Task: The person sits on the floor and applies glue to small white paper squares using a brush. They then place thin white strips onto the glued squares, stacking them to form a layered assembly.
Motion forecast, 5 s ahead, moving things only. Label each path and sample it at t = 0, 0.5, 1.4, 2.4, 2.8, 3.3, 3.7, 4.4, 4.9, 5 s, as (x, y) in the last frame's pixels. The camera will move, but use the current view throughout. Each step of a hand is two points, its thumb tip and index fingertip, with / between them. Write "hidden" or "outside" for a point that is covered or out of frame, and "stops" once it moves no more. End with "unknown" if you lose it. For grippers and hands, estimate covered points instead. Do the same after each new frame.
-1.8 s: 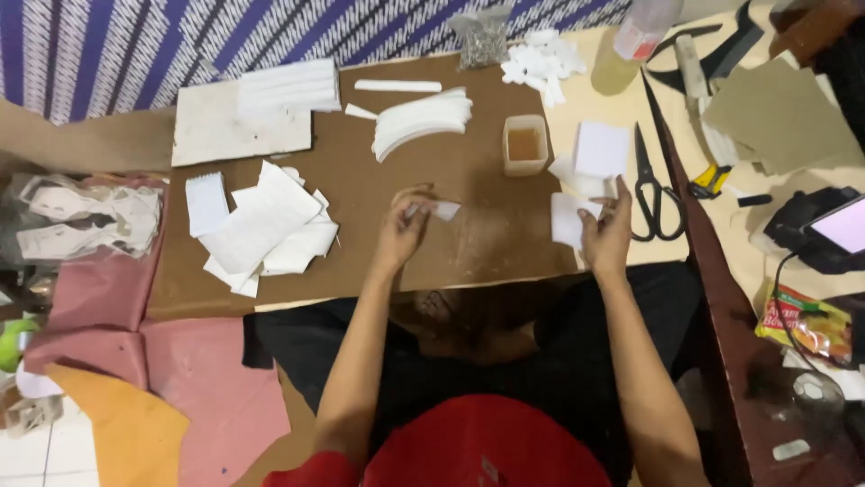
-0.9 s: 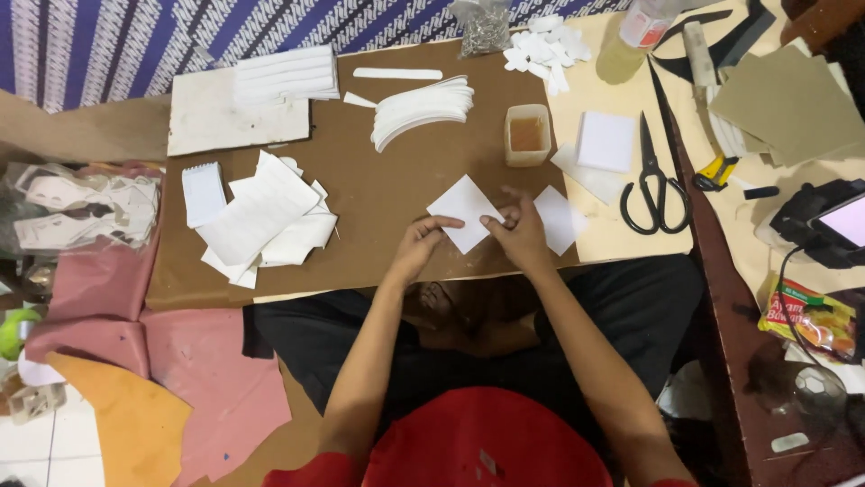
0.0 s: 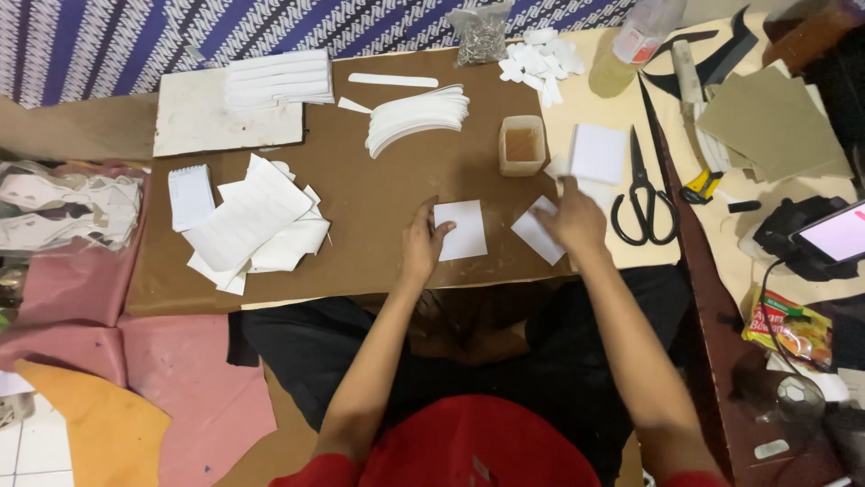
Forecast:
left hand: (453, 225)/(435, 201) (450, 219)/(437, 206) (461, 265)/(441, 215) (454, 270)/(449, 211) (453, 258)/(445, 211) (422, 220)/(430, 210) (415, 221)/(429, 212) stops
right hand: (538, 214)/(561, 184) (542, 236)/(577, 199) (555, 191)/(563, 177) (529, 156)/(540, 164) (537, 171)/(545, 169) (470, 227)/(454, 216) (461, 221)/(447, 215) (461, 229)/(445, 223) (464, 257)/(444, 246) (466, 265)/(447, 255)

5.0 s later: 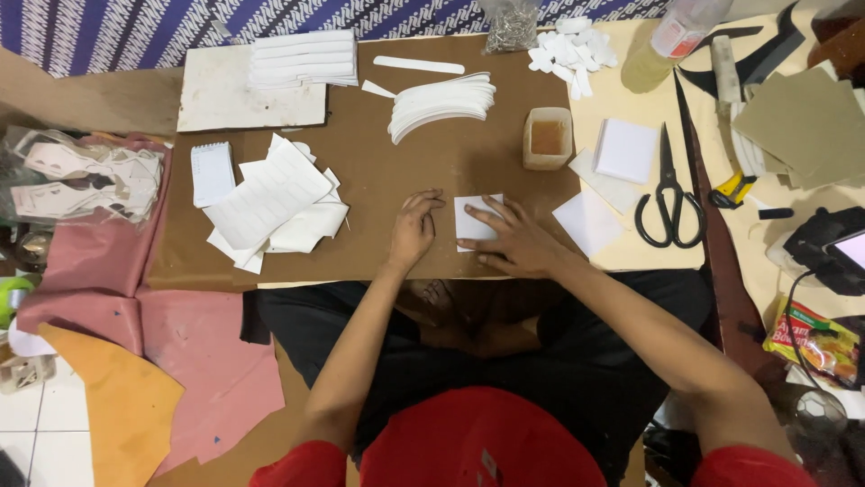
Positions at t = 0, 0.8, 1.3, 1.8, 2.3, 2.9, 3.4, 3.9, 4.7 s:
right hand: (481, 258)/(461, 247) (471, 219)/(462, 203) (478, 265)/(461, 248) (467, 230)/(460, 209) (529, 151)/(547, 132) (549, 147)/(559, 157) (514, 212)/(513, 207) (515, 216)/(506, 201) (520, 240)/(497, 226)

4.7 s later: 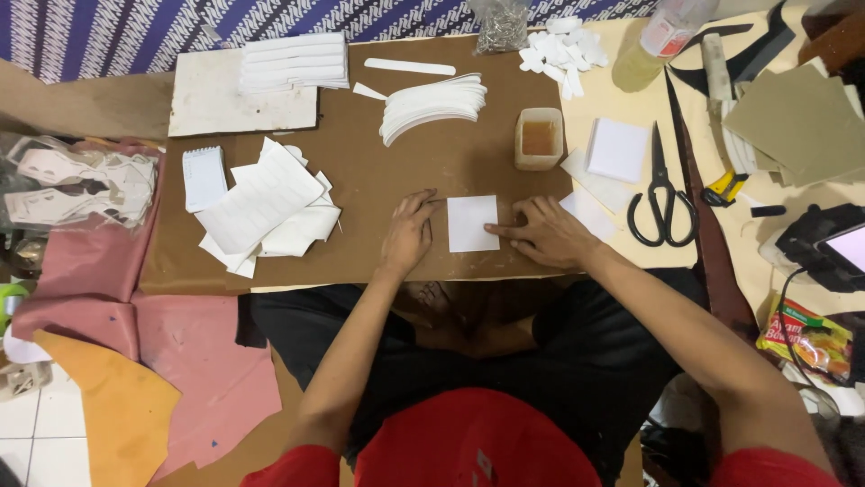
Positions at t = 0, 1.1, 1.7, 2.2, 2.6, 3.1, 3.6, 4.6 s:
right hand: (515, 242)/(492, 229) (506, 264)/(495, 239) (499, 219)/(498, 203) (510, 260)/(502, 239) (506, 230)/(500, 212) (507, 249)/(512, 233) (526, 136)/(538, 124) (495, 216)/(495, 207)

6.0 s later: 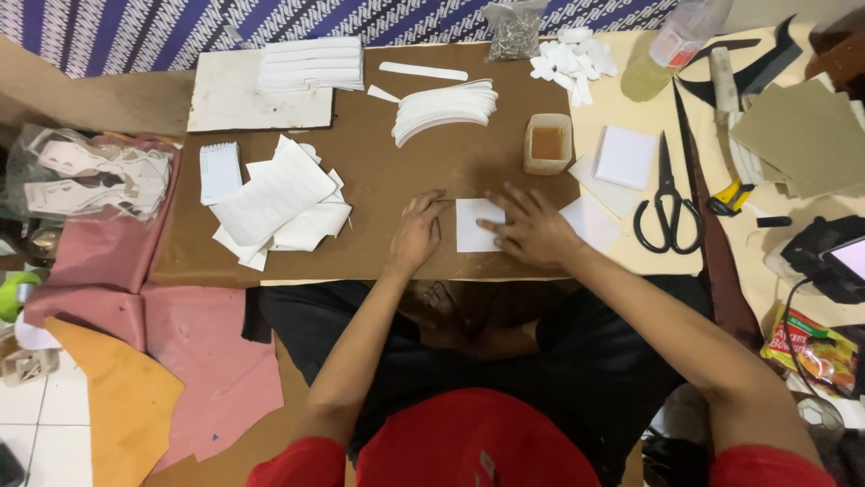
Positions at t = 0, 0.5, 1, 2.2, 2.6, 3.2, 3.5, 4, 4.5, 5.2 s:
thin white strip: hidden hidden hidden hidden hidden hidden hidden (453, 133) (515, 189) (554, 215)
left hand: (433, 215)/(451, 205) (434, 215)/(452, 206) (433, 218)/(452, 205) (544, 188)/(529, 130) (547, 183)/(532, 123) (451, 127)/(447, 131) (453, 136)/(450, 129) (454, 134)/(457, 129) (504, 195)/(506, 182) (469, 213)/(449, 206)
right hand: (495, 240)/(480, 221) (495, 267)/(481, 249) (489, 223)/(482, 205) (570, 180)/(564, 159) (594, 195)/(599, 179) (606, 242)/(624, 212) (604, 241)/(622, 213) (627, 250)/(650, 226) (588, 212)/(633, 172) (565, 213)/(591, 170)

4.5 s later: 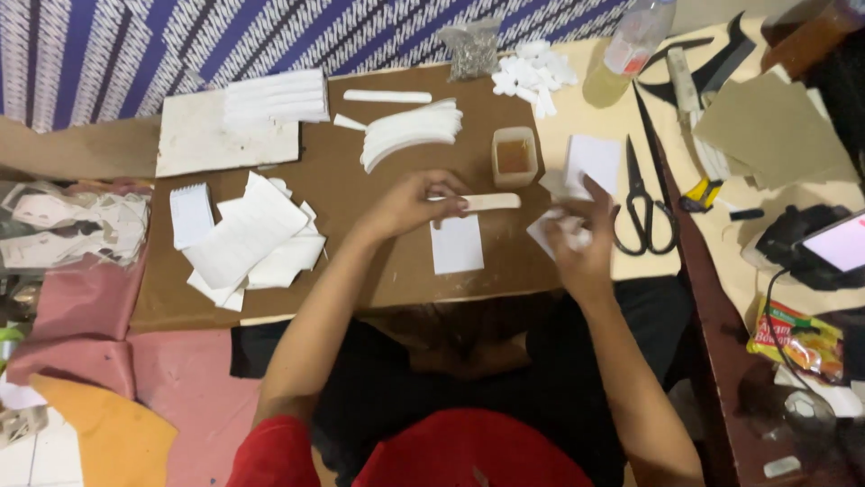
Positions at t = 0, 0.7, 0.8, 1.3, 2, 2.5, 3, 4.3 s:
thin white strip: (473, 202) (515, 224) (505, 227) (485, 226) (480, 219) stops
left hand: (462, 209)/(465, 195) (433, 228)/(415, 222) (443, 233)/(428, 213) (453, 230)/(453, 234) (425, 229)/(425, 228) (426, 230)/(422, 232) stops
right hand: (545, 219)/(584, 178) (525, 222)/(546, 177) (525, 223)/(546, 174) (493, 224)/(497, 206) (475, 219)/(497, 206) (475, 222)/(495, 213) stops

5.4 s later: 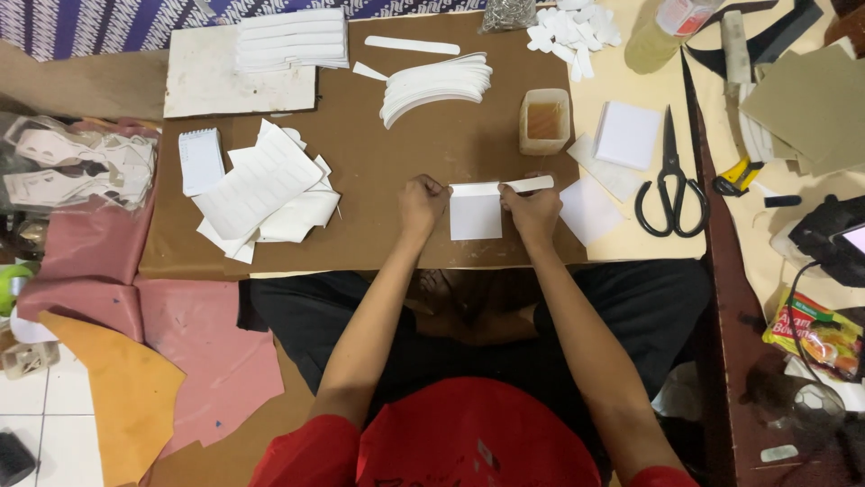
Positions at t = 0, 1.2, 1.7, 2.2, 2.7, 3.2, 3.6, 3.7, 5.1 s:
left hand: (444, 194)/(439, 196) (444, 194)/(437, 196) (445, 194)/(439, 202) (446, 194)/(439, 197) (440, 194)/(438, 196) (440, 195)/(437, 196) (439, 193)/(437, 194) (439, 193)/(437, 195) (384, 124)/(380, 126)
right hand: (505, 191)/(528, 181) (571, 169)/(642, 153) (697, 195)/(796, 201) (441, 213)/(454, 171) (458, 216)/(468, 176) (486, 197)/(503, 160) (458, 203)/(467, 163) (446, 209)/(452, 169) (525, 193)/(532, 165)

